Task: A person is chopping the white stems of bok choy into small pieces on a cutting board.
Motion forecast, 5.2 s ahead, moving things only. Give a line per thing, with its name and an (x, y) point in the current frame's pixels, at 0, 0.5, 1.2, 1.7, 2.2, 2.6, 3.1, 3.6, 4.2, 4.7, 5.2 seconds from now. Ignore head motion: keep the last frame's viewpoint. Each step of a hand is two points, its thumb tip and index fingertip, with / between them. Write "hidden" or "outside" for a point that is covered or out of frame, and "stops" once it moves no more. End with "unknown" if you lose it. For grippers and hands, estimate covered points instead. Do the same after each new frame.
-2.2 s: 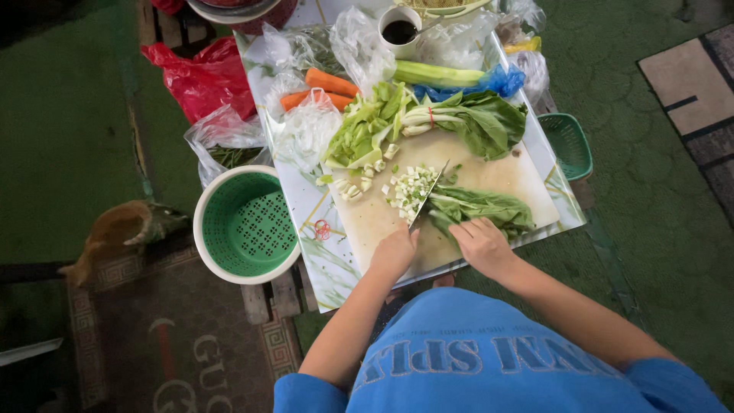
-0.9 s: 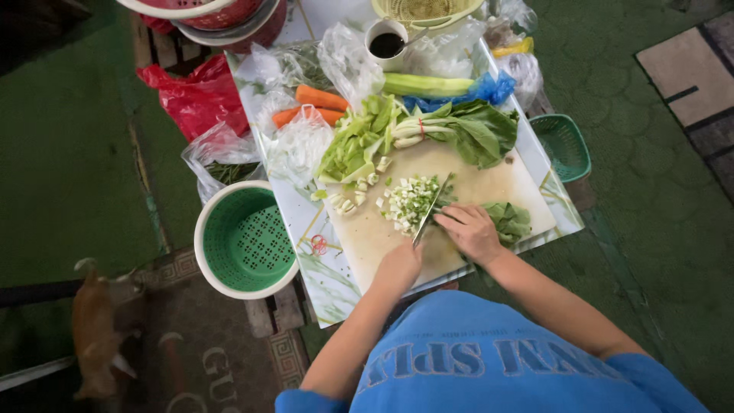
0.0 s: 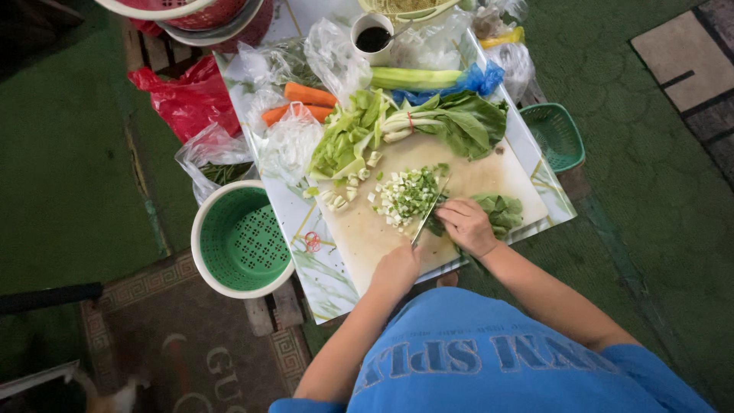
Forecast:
kitchen knife with yellow handle: (427, 216) (428, 223) (447, 200) (426, 202) (437, 199) (441, 204) (442, 210) (433, 221) (436, 224) (440, 219) (440, 213)
loose bok choy greens: (479, 213) (481, 214) (484, 218) (472, 214) (473, 214) (474, 216) (473, 216) (460, 215) (458, 213) (453, 215) (448, 214)
left hand: (421, 244)/(410, 247) (422, 246)/(411, 253) (434, 233)/(422, 237) (419, 234)/(407, 240) (429, 228)/(417, 234) (431, 235)/(419, 241) (432, 241)/(420, 245) (420, 250)/(408, 256) (426, 251)/(413, 256) (428, 245)/(414, 248) (430, 243)/(415, 248)
right hand: (437, 212)/(435, 211) (444, 213)/(439, 211) (441, 229)/(443, 217) (444, 219)/(436, 210) (434, 234)/(437, 219) (442, 222)/(440, 216) (443, 224)/(443, 221) (447, 220)/(446, 210) (449, 222)/(449, 213) stops

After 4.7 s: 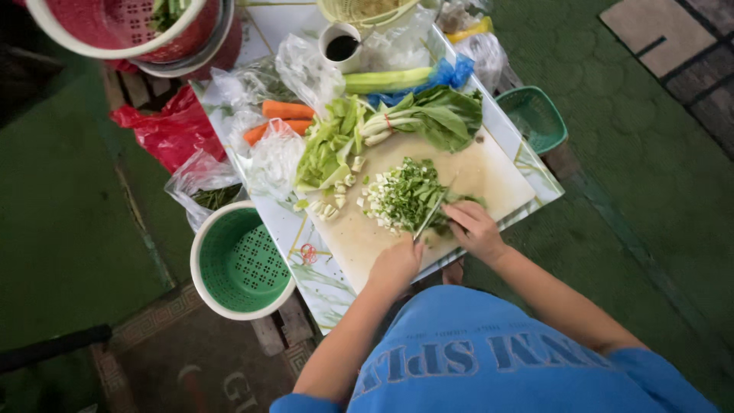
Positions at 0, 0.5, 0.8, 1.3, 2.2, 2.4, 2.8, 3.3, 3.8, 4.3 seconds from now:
kitchen knife with yellow handle: (430, 215) (430, 209) (444, 206) (434, 219) (451, 201) (442, 216) (449, 203) stops
loose bok choy greens: (442, 209) (437, 209) (420, 200) stops
left hand: (421, 243)/(409, 247) (423, 240)/(410, 247) (434, 236)/(422, 242) (423, 250)/(411, 256) (437, 232)/(423, 237) (429, 248)/(415, 252) (438, 231)/(425, 237) stops
right hand: (446, 219)/(440, 210) (444, 218)/(441, 210) (441, 229)/(442, 221) (449, 220)/(442, 215) (447, 231)/(445, 224) (454, 219)/(449, 215) (461, 222)/(452, 218) stops

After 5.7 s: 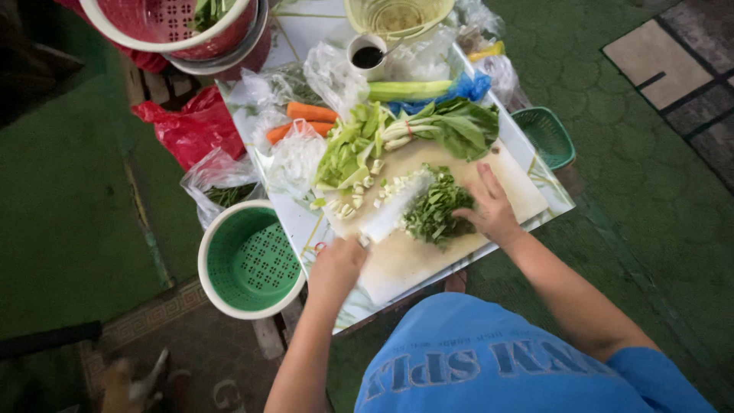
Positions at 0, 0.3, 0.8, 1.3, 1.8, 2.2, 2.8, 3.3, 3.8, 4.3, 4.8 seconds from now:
kitchen knife with yellow handle: (390, 213) (362, 149) (356, 150) stops
loose bok choy greens: (431, 205) (424, 203) (427, 204) (432, 205) (460, 181) (497, 123) outside outside (396, 4) stops
left hand: (367, 255)/(357, 246) (362, 189)/(357, 180) (428, 193)/(416, 173) (417, 182)/(426, 185) (435, 166)/(447, 167) (475, 99)/(484, 102) outside outside (447, 58)/(442, 71) (390, 220)/(394, 222) (375, 263)/(369, 258)
right hand: (451, 210)/(461, 181) (436, 249)/(442, 182) (420, 242)/(415, 178) (426, 223)/(419, 188) (468, 195)/(452, 168) (490, 148)/(483, 113) outside outside outside (416, 201)/(401, 164) (421, 247)/(411, 197)

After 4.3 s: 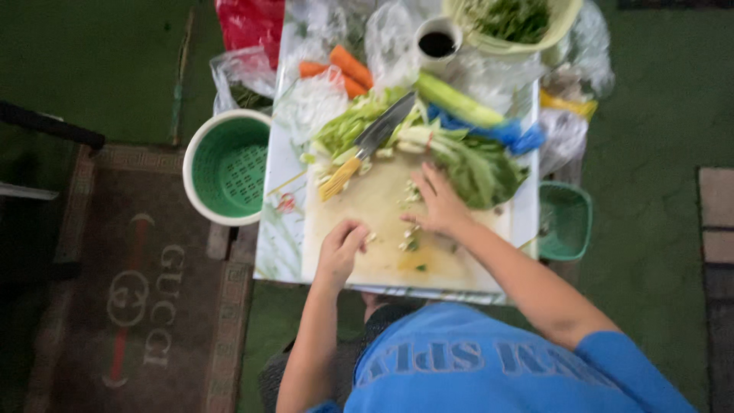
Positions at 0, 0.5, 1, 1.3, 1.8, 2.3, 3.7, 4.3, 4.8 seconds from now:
bunch of white-stemmed bok choy: (468, 161) (468, 161) (468, 161) (468, 161) (468, 161) (468, 161) (383, 231) (371, 238) (452, 215)
red rubber band: (430, 138) (430, 138) (430, 138) (430, 138) (430, 138) (430, 138) (365, 190) (329, 198) (294, 198)
left hand: (362, 227)/(366, 231) (328, 255)/(327, 246) (336, 264)/(334, 245) (336, 256)/(335, 238) (313, 282)/(309, 268) (353, 265)/(342, 247) (343, 198)/(341, 197) (313, 194)/(321, 195) (296, 204)/(296, 206)
right hand: (402, 221)/(411, 178) (379, 264)/(397, 216) (425, 272)/(421, 260) (437, 254)/(446, 271) outside (504, 93)/(488, 89) (345, 219)/(359, 181) (343, 225)/(341, 190) (405, 213)/(413, 174)

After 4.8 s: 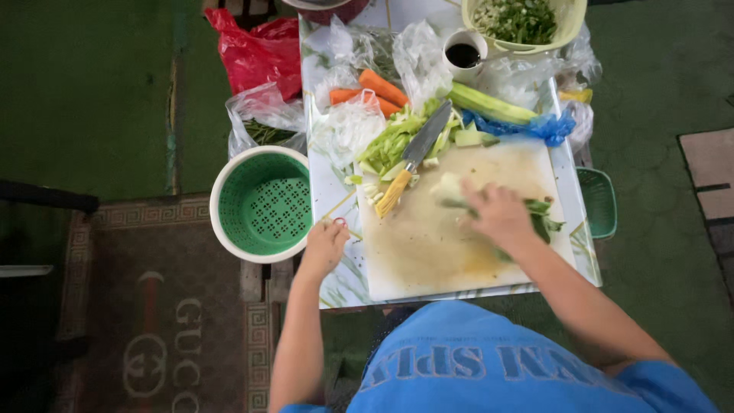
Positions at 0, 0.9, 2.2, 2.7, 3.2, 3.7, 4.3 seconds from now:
kitchen knife with yellow handle: (417, 151) (417, 151) (396, 230) (393, 243) (407, 227) (408, 231) (450, 255)
bunch of white-stemmed bok choy: (505, 212) (509, 200) stops
small handful of bok choy stalks: hidden hidden (481, 242) (477, 246) (480, 250) (473, 242) (466, 232)
red rubber band: (339, 224) (345, 235) stops
left hand: (346, 228)/(344, 231) (338, 253)/(341, 228) (385, 267)/(379, 257) (375, 278)/(367, 278) (388, 253)/(379, 255) (389, 265)/(382, 264) (428, 277)/(416, 278)
right hand: (462, 217)/(464, 179) (470, 196)/(467, 175) (434, 235)/(438, 212) (429, 232)/(429, 225) (430, 231)/(438, 218) (462, 254)/(482, 235) (466, 263)/(478, 248)

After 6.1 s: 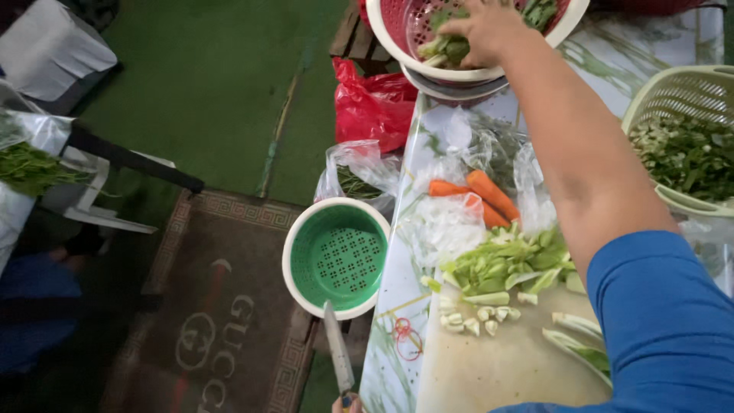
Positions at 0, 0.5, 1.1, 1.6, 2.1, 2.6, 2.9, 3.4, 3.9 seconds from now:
kitchen knife with yellow handle: hidden hidden (439, 354) (499, 334) (502, 344) (505, 319) (512, 338) (536, 349) (543, 352)
bunch of white-stemmed bok choy: (583, 344) (583, 344) (613, 361) (558, 389) (558, 395) outside outside outside outside
right hand: (461, 65)/(438, 26) (481, 70)/(480, 21) (569, 356)/(572, 310) (528, 353)/(534, 339) (529, 349)/(531, 340) (540, 364)/(544, 357) (543, 364)/(542, 351) (538, 368)/(541, 358) (543, 372)/(547, 362)

